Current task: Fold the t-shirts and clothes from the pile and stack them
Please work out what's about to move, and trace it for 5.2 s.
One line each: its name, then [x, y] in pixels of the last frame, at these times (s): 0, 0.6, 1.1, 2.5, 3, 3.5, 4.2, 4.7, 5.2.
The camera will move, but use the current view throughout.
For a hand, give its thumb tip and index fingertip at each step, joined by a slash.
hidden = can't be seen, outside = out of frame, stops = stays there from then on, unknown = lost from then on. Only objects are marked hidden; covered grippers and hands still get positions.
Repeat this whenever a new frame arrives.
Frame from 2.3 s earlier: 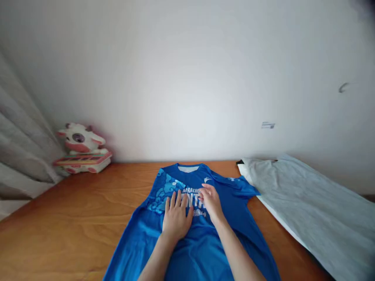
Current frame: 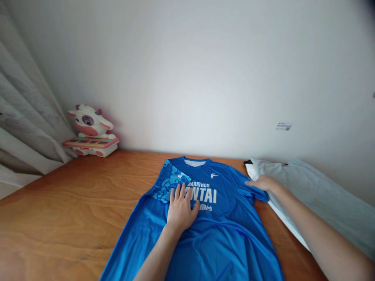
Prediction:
left hand: [197, 200]/[192, 188] [197, 200]/[192, 189] [196, 200]/[192, 188] [198, 201]/[192, 189] [195, 198]/[188, 183] [178, 182]/[180, 176] [184, 179]/[181, 171] [188, 177]/[182, 167] [174, 213]/[177, 199]
right hand: [246, 181]/[253, 180] [237, 178]/[241, 172] [239, 204]/[236, 194] [211, 183]/[211, 185] [219, 183]/[214, 181] [215, 193]/[214, 185] [213, 181]/[210, 177] [210, 181]/[212, 171] [244, 212]/[241, 199]

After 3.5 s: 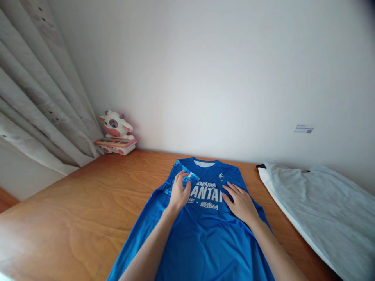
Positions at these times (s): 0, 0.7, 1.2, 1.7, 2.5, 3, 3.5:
blue marathon t-shirt: [200, 228] [200, 228] [200, 228] [200, 228] [206, 238] [208, 232] [209, 231]
left hand: [186, 179]/[189, 173] [192, 177]/[190, 170] [196, 175]/[191, 166] [181, 205]/[185, 193] [150, 269]/[155, 246] [155, 275]/[156, 246] [150, 251]/[142, 253]
right hand: [223, 192]/[222, 185] [220, 181]/[218, 177] [218, 181]/[221, 172] [250, 213]/[248, 200] outside outside/[286, 268] outside

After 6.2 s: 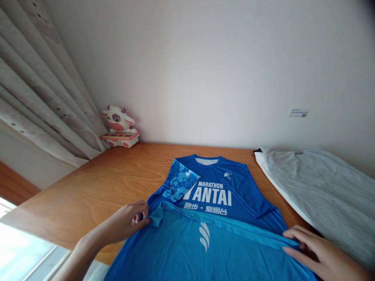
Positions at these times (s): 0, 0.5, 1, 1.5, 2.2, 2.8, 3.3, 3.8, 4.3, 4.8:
blue marathon t-shirt: [208, 222] [212, 225] [208, 206] [209, 199] stops
left hand: [151, 220]/[146, 224] [142, 179]/[141, 185] [168, 167]/[163, 164] [166, 160]/[169, 152] [200, 173]/[196, 165] [180, 175]/[176, 167] [180, 176]/[178, 169] [175, 172]/[175, 169] [175, 175]/[175, 171] [175, 176]/[175, 170]

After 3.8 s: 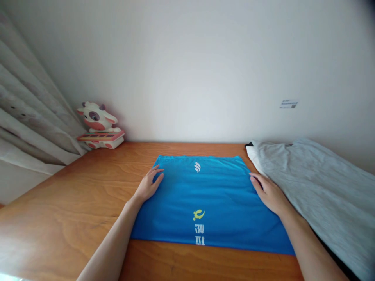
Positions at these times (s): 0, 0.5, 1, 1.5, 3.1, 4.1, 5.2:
blue marathon t-shirt: [203, 200] [203, 200] [203, 200] [204, 209] [202, 201] outside outside
left hand: [163, 174]/[164, 170] [164, 177]/[164, 172] [164, 178]/[164, 171] [164, 182]/[164, 179] [188, 159]/[188, 158] outside [266, 147]/[266, 144]
right hand: [251, 178]/[247, 175] [256, 182]/[249, 179] [257, 186]/[244, 177] [247, 179]/[243, 179] [252, 206]/[254, 213] unknown

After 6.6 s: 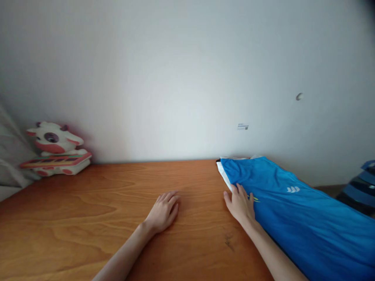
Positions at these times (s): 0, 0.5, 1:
left hand: [176, 205]/[181, 200] [158, 206]/[163, 199] [159, 206]/[163, 199]
right hand: [227, 192]/[231, 186] [194, 202]/[194, 195] [195, 204]/[194, 196]

